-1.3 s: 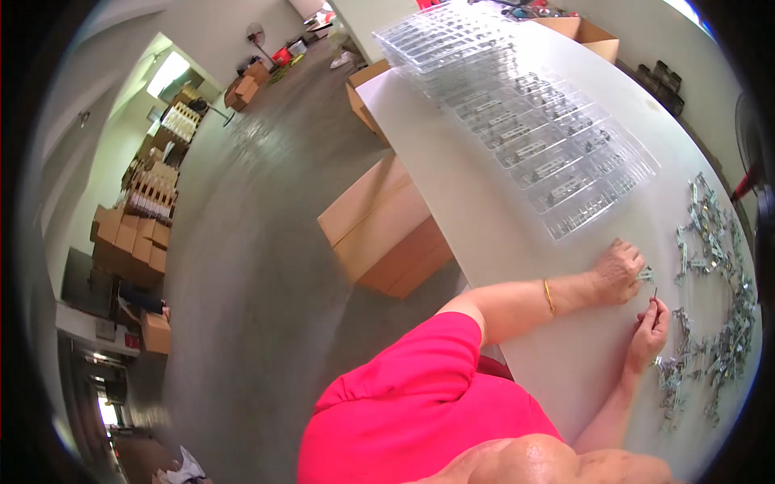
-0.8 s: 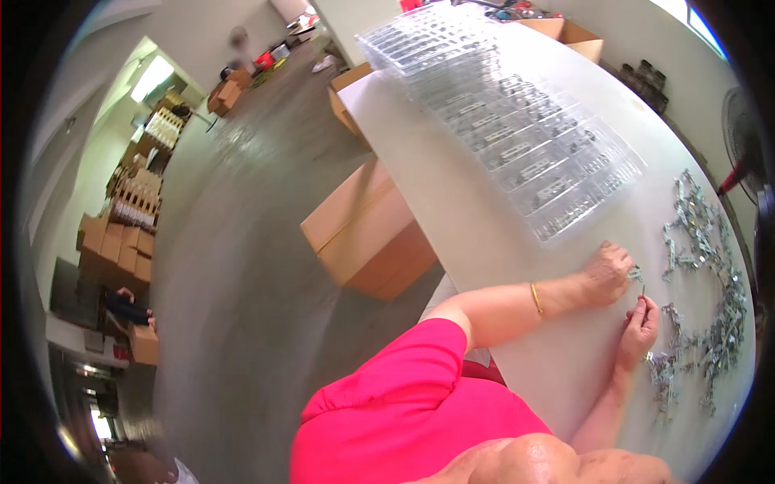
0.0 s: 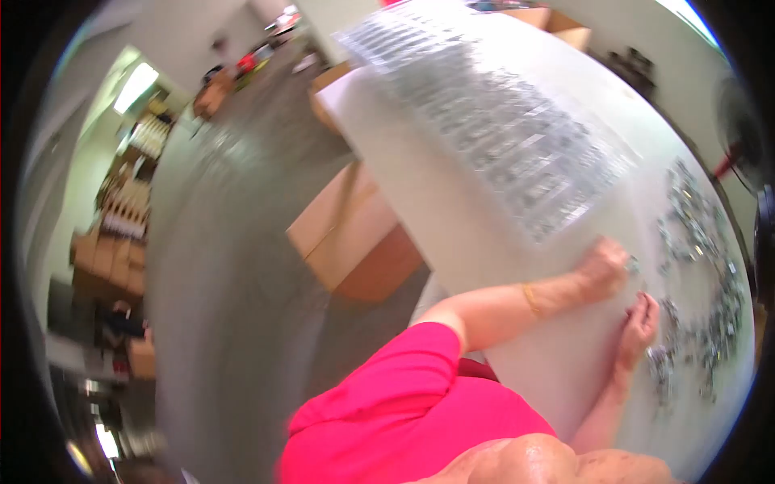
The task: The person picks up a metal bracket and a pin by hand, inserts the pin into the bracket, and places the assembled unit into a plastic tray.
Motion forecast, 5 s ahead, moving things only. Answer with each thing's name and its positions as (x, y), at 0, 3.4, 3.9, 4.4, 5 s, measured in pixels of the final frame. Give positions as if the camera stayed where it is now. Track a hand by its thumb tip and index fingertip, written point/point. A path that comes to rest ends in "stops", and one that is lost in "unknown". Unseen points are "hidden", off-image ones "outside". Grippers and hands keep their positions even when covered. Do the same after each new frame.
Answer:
metal bracket: (632, 265) (641, 280) (640, 278) (641, 288) (632, 249)
thin metal pin: (642, 288) hidden hidden (650, 270) (646, 280)
left hand: (621, 275)/(617, 269) (623, 293)/(618, 286) (619, 295)/(613, 288) (617, 303)/(612, 297) (610, 263)/(603, 260)

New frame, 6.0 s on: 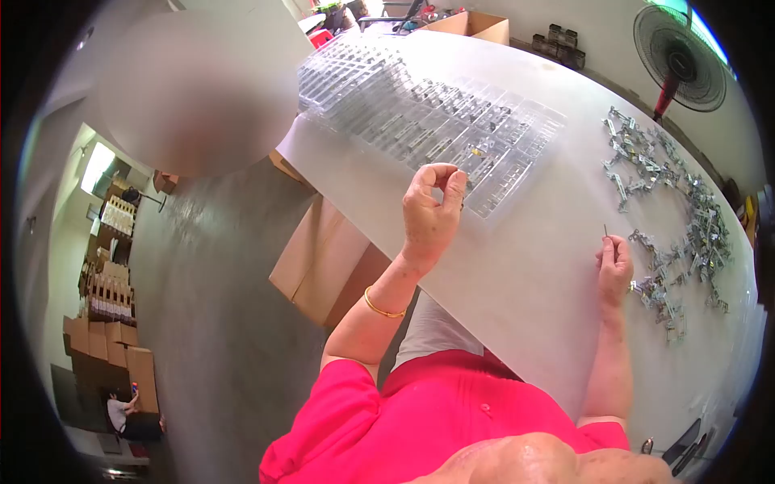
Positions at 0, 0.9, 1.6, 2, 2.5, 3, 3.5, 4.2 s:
metal bracket: (475, 156) (543, 266) (542, 265) (542, 265) (546, 266) (500, 123) (523, 115) hidden
left hand: (462, 177)/(459, 177) (527, 280)/(520, 278) (528, 279)/(522, 278) (529, 279)/(525, 276) (529, 278)/(526, 274) (490, 138)/(487, 140) (518, 116)/(508, 119) (530, 121)/(520, 119)

